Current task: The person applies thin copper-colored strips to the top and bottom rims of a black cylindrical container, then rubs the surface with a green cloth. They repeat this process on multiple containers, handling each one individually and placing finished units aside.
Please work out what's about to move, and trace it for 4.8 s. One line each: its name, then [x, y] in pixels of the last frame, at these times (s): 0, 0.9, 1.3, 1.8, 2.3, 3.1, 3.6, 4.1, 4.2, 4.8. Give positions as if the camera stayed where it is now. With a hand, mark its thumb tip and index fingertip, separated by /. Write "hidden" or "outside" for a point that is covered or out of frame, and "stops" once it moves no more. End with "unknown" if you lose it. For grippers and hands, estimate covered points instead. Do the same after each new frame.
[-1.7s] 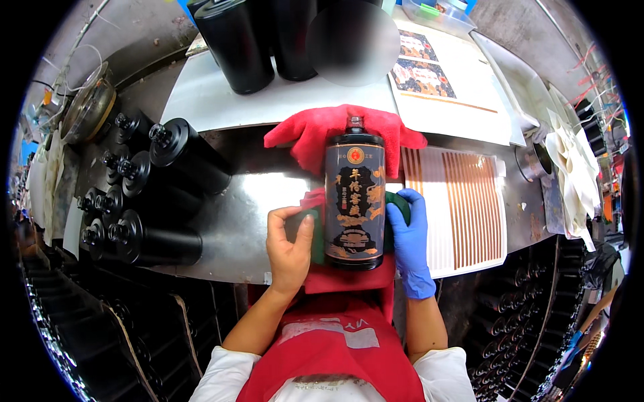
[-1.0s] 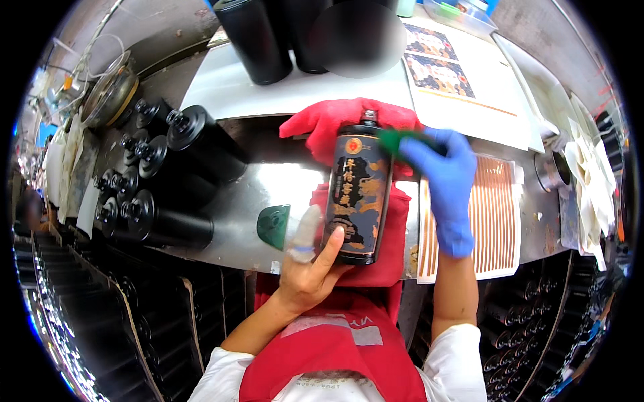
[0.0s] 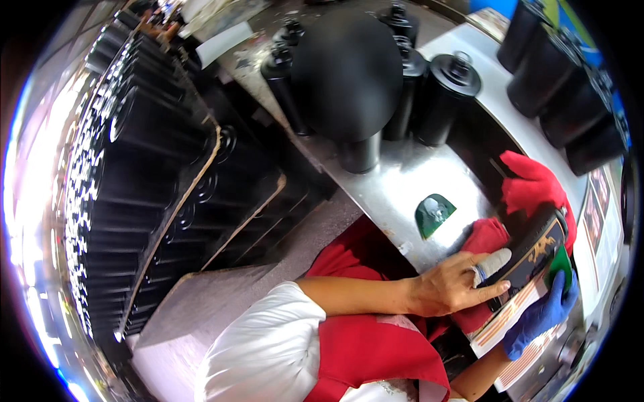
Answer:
black bottle with ornate label: [527, 256] [513, 257] [510, 254] [509, 254] [503, 249] [511, 253] [523, 260] stops
green squeegee card: [560, 267] [553, 265] [514, 296] [455, 328] [454, 374] outside outside outside outside outside
thin copper strip: hidden hidden hidden hidden hidden [510, 362] [514, 365] [474, 382] [483, 369] outside
thin copper strip: hidden hidden hidden hidden hidden [500, 361] [503, 364] [465, 376] [474, 361] hidden
left hand: [480, 289]/[508, 280] [469, 296]/[472, 279] [465, 297]/[477, 258] [458, 294]/[489, 236] [462, 302]/[505, 231] [476, 296]/[513, 239] [473, 320]/[514, 268] [491, 338]/[511, 331] [490, 330]/[511, 323] [506, 310]/[529, 302]
right hand: [556, 286]/[559, 279] [541, 274]/[554, 270] [507, 292]/[522, 283] [456, 343]/[473, 333] [485, 363]/[475, 365] [491, 392]/[490, 392] [508, 393]/[506, 393] [459, 401]/[459, 399] outside/[455, 401] outside

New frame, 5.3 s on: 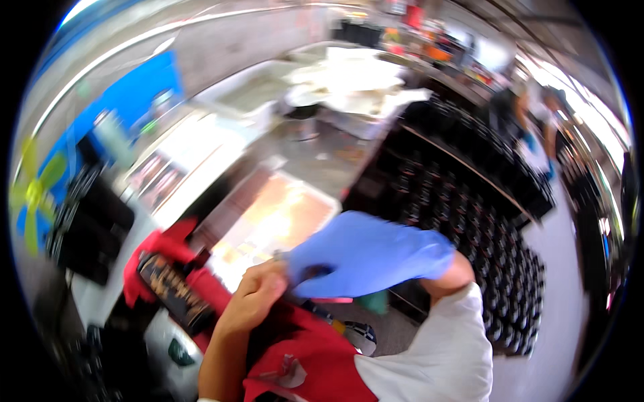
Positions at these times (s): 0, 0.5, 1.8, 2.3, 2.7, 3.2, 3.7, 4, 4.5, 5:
black bottle with ornate label: [177, 293] [177, 293] [177, 293] [177, 293] [177, 293] [194, 304] [192, 305] [191, 301] [195, 302] [183, 300]
green squeegee card: [373, 301] [263, 232] [252, 211] [251, 213] [248, 217] [229, 239] [213, 253] [202, 258] [189, 267] [199, 266]
thin copper strip: [265, 271] [188, 276] [186, 249] [186, 250] [203, 254] [179, 266] [169, 271] [163, 272] [156, 274] [163, 276]
left hand: [280, 279]/[300, 277] [163, 316]/[165, 315] [154, 283]/[152, 283] [151, 278]/[148, 285] [161, 293]/[149, 296] [228, 341]/[174, 322] [230, 340]/[191, 316] [231, 329]/[201, 307] [237, 332]/[199, 307] [202, 334]/[170, 312]
right hand: [308, 287]/[309, 276] [226, 225]/[231, 224] [227, 199]/[231, 201] [226, 199]/[230, 201] [221, 207]/[227, 210] [200, 230]/[207, 232] [184, 246]/[192, 247] [174, 253]/[182, 255] [162, 262]/[169, 264] [173, 257]/[180, 258]

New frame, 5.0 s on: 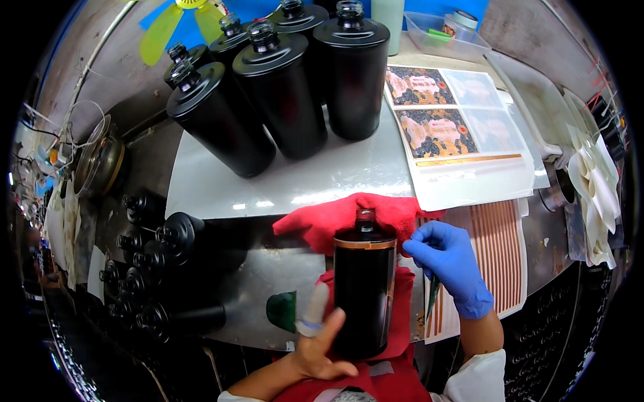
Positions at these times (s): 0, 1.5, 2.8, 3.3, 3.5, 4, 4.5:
green squeegee card: [433, 293] [442, 282] [383, 245] [387, 246] [411, 254] [415, 256] [492, 324]
thin copper strip: [364, 244] [373, 244] [351, 241] [352, 240] [366, 239] [367, 241] [373, 239]
left hand: [359, 354]/[342, 305] [364, 238]/[323, 189] [386, 352]/[384, 314] [383, 348]/[390, 319] [367, 354]/[344, 304] [368, 359]/[342, 300] [364, 336]/[343, 298]
right hand: [406, 245]/[409, 248] [443, 233]/[430, 244] [390, 241]/[398, 211] [396, 241]/[406, 211] [412, 242]/[420, 220] [414, 245]/[422, 224] [503, 300]/[495, 307]

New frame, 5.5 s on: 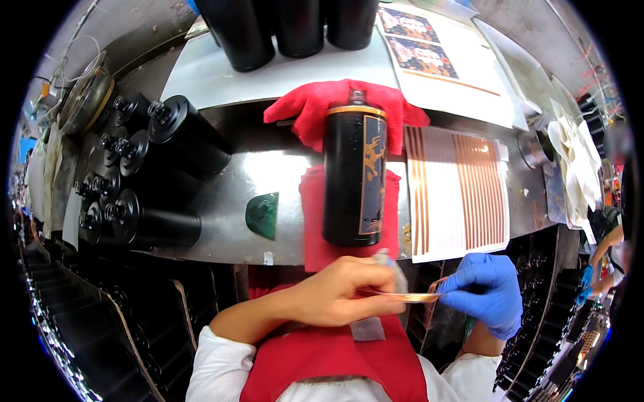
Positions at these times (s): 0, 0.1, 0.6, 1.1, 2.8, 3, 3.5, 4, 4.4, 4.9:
black bottle with ornate label: [354, 174] [354, 174] [354, 174] [354, 174] [347, 174] [349, 175] [354, 171] [341, 176] [348, 174] [348, 174]
green squeegee card: [471, 327] [463, 307] [439, 271] [441, 268] [448, 273] [436, 264] [425, 273] [409, 273] [408, 272] [401, 272]
thin copper strip: [355, 110] [355, 110] [355, 110] [355, 110] [363, 110] [364, 110] [370, 108] [357, 111] [363, 111] [363, 111]
thin copper strip: [413, 297] [388, 283] [370, 246] [376, 247] [370, 253] [364, 251] [358, 253] [344, 251] [353, 252] [351, 248]
left hand: [397, 308]/[387, 307] [362, 293]/[358, 294] [331, 248]/[328, 244] [337, 248]/[328, 246] [364, 246]/[373, 196] [367, 251]/[371, 195] [371, 253]/[355, 185] [351, 261]/[316, 192] [363, 248]/[366, 185] [358, 242]/[351, 179]
right hand: [441, 301]/[440, 288] [436, 282]/[437, 273] [413, 247]/[414, 244] [413, 244]/[415, 242] [414, 251]/[412, 248] [405, 242]/[405, 242] [393, 246]/[392, 245] [377, 246]/[375, 247] [377, 243]/[378, 242] [370, 245]/[378, 242]

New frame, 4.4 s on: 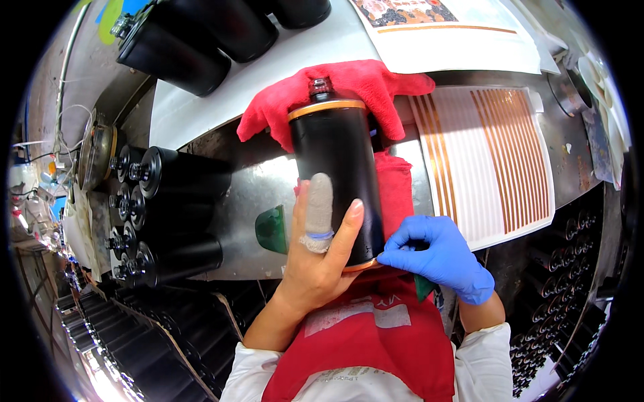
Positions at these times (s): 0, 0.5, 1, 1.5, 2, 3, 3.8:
green squeegee card: [424, 286] [416, 285] [419, 281] [417, 279] [416, 279] [382, 275] [397, 269]
thin copper strip: [359, 266] [357, 262] [362, 259] [349, 261] [343, 262] [339, 262] [345, 259]
left hand: [374, 257]/[354, 197] [369, 250]/[332, 195] [351, 254]/[303, 184] [358, 256]/[302, 182] [362, 257]/[302, 180] [369, 270]/[315, 180] [352, 257]/[312, 202]
right hand: [384, 256]/[388, 252] [377, 258]/[388, 252] [377, 249]/[386, 241] [376, 248]/[385, 241] [376, 248]/[386, 241] [382, 274]/[393, 244] [392, 269]/[408, 240]

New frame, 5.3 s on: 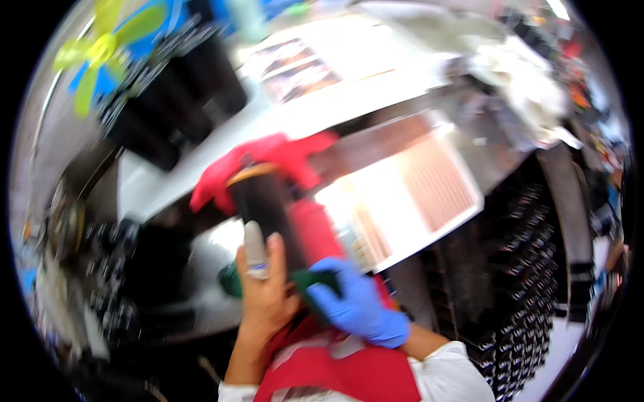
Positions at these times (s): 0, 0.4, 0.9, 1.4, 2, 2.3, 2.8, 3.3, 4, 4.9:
black bottle with ornate label: [267, 221] [264, 224] [259, 225] [263, 225] [337, 278] [507, 225] hidden hidden hidden hidden
green squeegee card: [316, 289] [329, 273] [316, 207] [258, 166] [386, 242] [530, 251] [490, 220] [448, 279] [338, 281] [341, 275]
thin copper strip: [252, 173] [248, 174] [242, 176] [243, 173] [450, 209] [514, 223] hidden hidden hidden hidden
plain black bottle: [141, 133] [141, 133] [141, 133] [141, 133] [141, 133] [141, 133] [141, 133] [141, 133] [141, 133] [276, 232]
left hand: [289, 279]/[268, 238] [285, 282]/[241, 247] [321, 288]/[323, 265] [291, 281]/[232, 253] [279, 266]/[244, 255] [257, 247]/[252, 228] [227, 242]/[212, 211] [395, 292]/[412, 291] [161, 177]/[111, 175] [272, 228]/[255, 201]
right hand: [314, 290]/[318, 268] [326, 267]/[334, 248] [292, 165]/[297, 173] [240, 161]/[246, 149] [340, 245]/[340, 213] [530, 213]/[528, 215] [500, 206]/[501, 215] [431, 254]/[418, 245] [297, 253]/[292, 245] [302, 252]/[301, 207]

